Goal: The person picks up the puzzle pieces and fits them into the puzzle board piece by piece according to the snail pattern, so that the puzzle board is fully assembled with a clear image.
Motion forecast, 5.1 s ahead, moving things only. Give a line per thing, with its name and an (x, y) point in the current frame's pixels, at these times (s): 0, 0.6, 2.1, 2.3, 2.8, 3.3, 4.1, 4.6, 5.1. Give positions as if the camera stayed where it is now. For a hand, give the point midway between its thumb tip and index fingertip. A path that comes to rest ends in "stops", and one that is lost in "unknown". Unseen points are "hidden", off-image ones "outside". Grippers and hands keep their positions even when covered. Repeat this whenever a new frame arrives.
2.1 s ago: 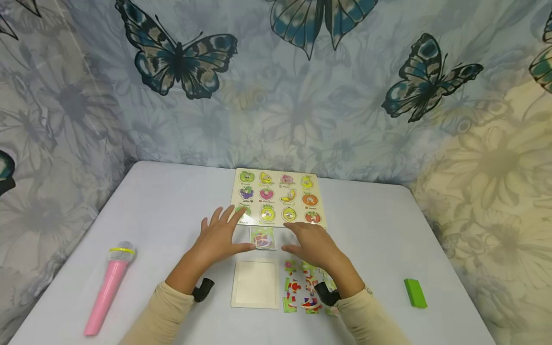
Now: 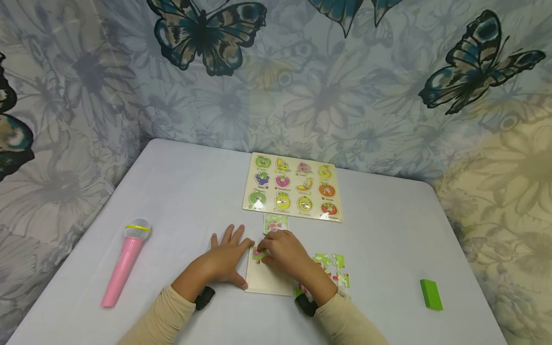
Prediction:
mostly green edge puzzle piece: (323, 260) hidden (280, 255) (272, 254) stops
green corner puzzle piece with snail eyes: (339, 261) (339, 261) (339, 261) (339, 261) (339, 261) (340, 261) (341, 262) (333, 259) (287, 257)
right hand: (267, 257) (298, 253) (291, 258) (282, 259) (280, 260) (311, 259) (350, 264) (341, 262) (296, 261)

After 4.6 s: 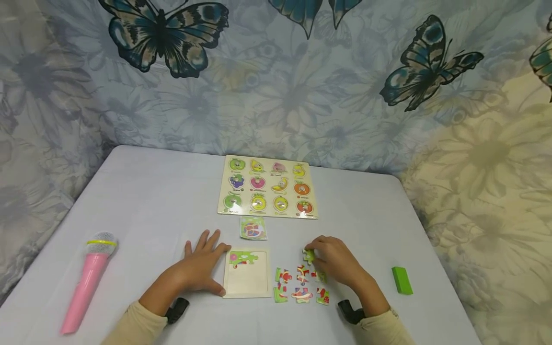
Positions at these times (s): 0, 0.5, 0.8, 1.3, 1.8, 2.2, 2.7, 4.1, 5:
green corner puzzle piece with snail eyes: (309, 256) (263, 258) stops
green edge puzzle piece with red shell: (283, 275) (283, 275) (283, 275) (284, 275) (284, 274) (284, 274) (275, 267) (240, 267) (237, 268)
right hand: (316, 258) (272, 261) (268, 261) (271, 262) (291, 276) (290, 277) (281, 271) (249, 272) (314, 276)

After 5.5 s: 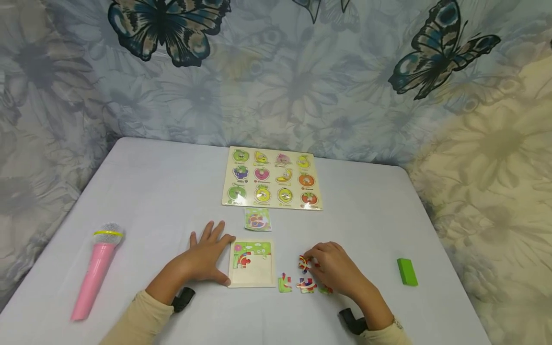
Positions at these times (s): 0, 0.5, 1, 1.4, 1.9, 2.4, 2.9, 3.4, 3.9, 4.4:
red shell center puzzle piece: (304, 264) (261, 263) (251, 261) stops
green edge puzzle piece with snail face: (324, 267) (324, 267) (324, 267) (324, 267) (324, 266) (323, 265) (322, 265) (271, 262) (263, 260) (264, 261)
right hand: (314, 266) (271, 264) (262, 264) (263, 267) (305, 262) (337, 270) (333, 268) (283, 266) (274, 265) (284, 273)

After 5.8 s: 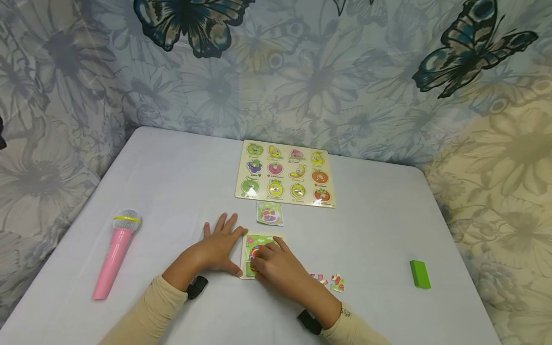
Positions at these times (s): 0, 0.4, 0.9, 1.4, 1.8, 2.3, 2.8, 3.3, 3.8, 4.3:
edge puzzle piece with red and purple stripes: (319, 279) (319, 279) (317, 280) (315, 280) (318, 282) (302, 277) (262, 267) stops
right hand: (263, 273) (260, 270) (273, 273) (321, 281) (329, 285) (312, 280) (272, 272) (271, 272) (307, 274) (345, 288)

